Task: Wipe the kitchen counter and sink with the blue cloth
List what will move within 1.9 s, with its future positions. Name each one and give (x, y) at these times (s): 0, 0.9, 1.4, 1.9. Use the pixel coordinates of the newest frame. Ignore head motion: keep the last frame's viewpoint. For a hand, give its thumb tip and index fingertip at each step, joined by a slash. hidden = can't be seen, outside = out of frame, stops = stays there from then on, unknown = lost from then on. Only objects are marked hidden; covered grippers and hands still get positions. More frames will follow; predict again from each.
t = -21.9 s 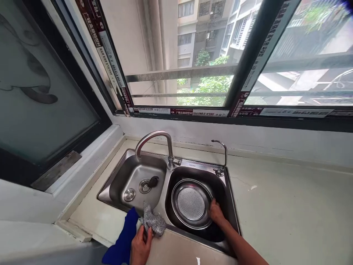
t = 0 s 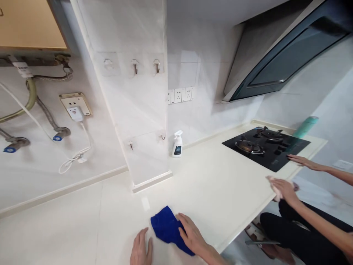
blue cloth: (170, 229) (164, 225) (159, 233) (155, 237)
left hand: (151, 234)/(151, 223) (151, 216)/(150, 213) (134, 235)/(133, 235) unknown
right hand: (180, 229)/(174, 218) (183, 221)/(178, 218) (186, 224)/(178, 223) (162, 214)/(160, 212)

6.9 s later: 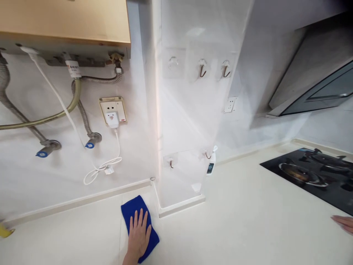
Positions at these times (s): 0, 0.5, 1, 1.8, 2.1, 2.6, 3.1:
blue cloth: (140, 227) (146, 201) (144, 201) (201, 234) (219, 218) (227, 223) (144, 260)
left hand: (147, 226)/(147, 212) (151, 198)/(153, 191) (151, 202)/(150, 193) (210, 235)/(209, 221) (230, 222)/(229, 210) (240, 231)/(235, 216) (152, 261)/(151, 243)

